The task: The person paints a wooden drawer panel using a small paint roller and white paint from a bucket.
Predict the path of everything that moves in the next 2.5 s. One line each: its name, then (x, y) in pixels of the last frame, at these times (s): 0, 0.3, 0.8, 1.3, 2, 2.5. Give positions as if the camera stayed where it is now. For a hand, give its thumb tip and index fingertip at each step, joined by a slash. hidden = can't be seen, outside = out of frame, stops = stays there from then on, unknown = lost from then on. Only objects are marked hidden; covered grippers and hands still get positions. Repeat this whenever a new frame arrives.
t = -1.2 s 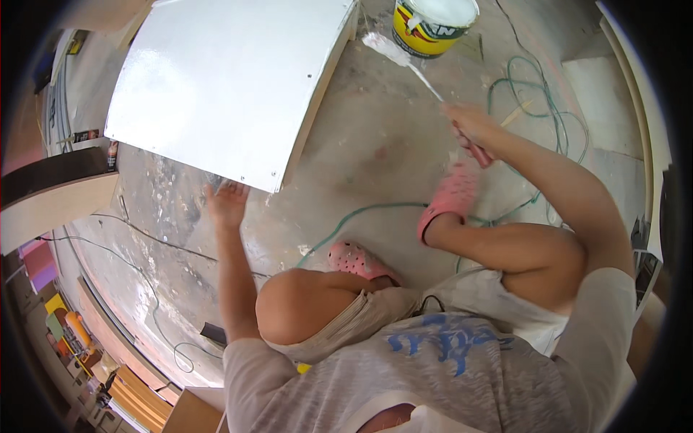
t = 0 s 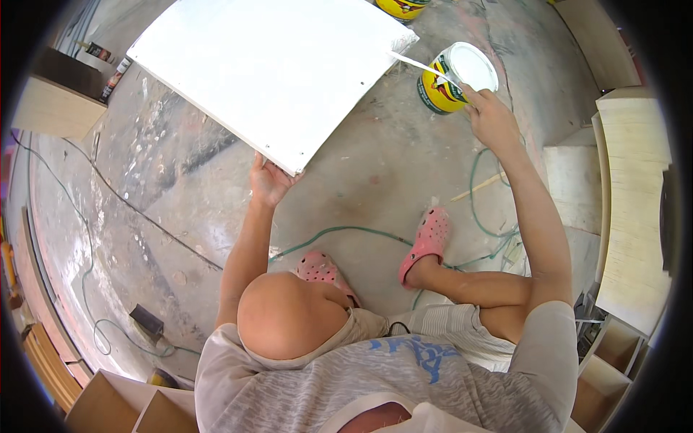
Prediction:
small paint roller: (424, 67) (401, 47) (425, 71) (365, 15) (430, 72) outside
right hand: (470, 107)/(461, 85) (447, 81)/(436, 61) (487, 106)/(474, 83) (412, 42)/(399, 23) (489, 114)/(477, 86) outside

